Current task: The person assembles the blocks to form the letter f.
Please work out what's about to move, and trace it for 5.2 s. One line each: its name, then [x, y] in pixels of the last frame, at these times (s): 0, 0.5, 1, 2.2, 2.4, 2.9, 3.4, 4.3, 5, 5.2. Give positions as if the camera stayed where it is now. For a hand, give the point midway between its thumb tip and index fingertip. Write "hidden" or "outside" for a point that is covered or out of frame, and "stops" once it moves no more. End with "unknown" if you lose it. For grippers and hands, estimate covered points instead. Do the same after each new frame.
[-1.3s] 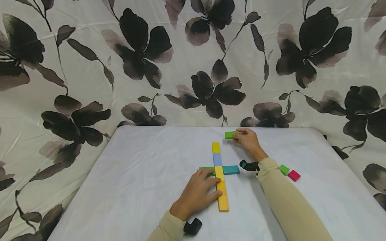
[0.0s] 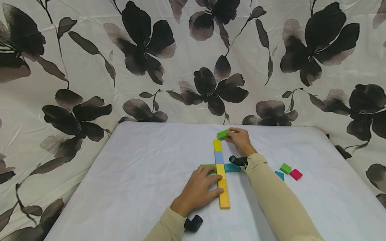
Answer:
right hand: [222, 130] [221, 131] [221, 131] [222, 132] [222, 132] [222, 131] [223, 131] [242, 137] [248, 144] [250, 147]

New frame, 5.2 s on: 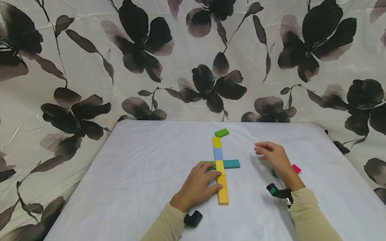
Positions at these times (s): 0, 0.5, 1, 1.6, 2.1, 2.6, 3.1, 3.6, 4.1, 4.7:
right hand: [248, 144] [256, 149] [267, 152] [269, 160] [268, 166] [269, 168] stops

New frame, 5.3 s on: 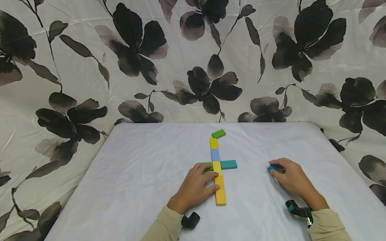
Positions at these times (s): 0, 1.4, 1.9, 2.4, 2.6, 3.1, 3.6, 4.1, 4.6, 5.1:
small teal square block: [273, 169] [266, 164] [263, 161] [258, 158] [255, 156] [250, 146] [247, 140] [241, 138] [238, 135] [236, 133]
right hand: [263, 166] [258, 161] [254, 159] [250, 155] [248, 153] [243, 143] [240, 138] [236, 136] [232, 134] [230, 132]

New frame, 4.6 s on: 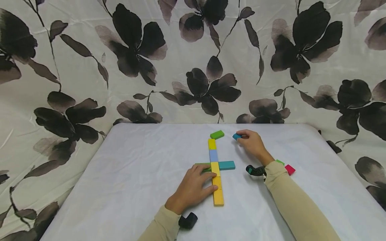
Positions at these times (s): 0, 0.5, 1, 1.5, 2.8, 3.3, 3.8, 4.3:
small teal square block: [237, 137] [235, 134] [233, 134] [231, 134] [229, 133] stops
right hand: [230, 135] [229, 133] [227, 133] [226, 133] [223, 133] [223, 132] [222, 132] [225, 131]

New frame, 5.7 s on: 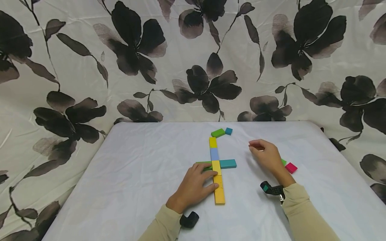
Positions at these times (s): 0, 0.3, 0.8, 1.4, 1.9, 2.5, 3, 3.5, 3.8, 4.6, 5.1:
right hand: [243, 144] [247, 148] [260, 150] [272, 150] [275, 152] [273, 155] [271, 157] [271, 159] [270, 158] [271, 157] [273, 154]

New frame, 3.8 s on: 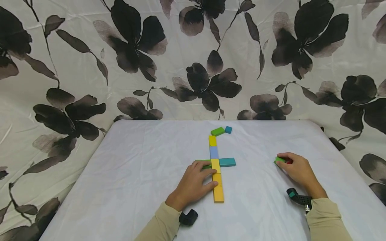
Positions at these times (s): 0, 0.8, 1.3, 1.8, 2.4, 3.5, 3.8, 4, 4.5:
small green square block: [279, 161] [278, 159] [280, 156] [284, 153] [279, 151] [270, 154] [269, 153] [267, 153] [261, 154]
right hand: [270, 157] [270, 156] [273, 152] [276, 149] [271, 148] [262, 149] [261, 150] [260, 150] [254, 151]

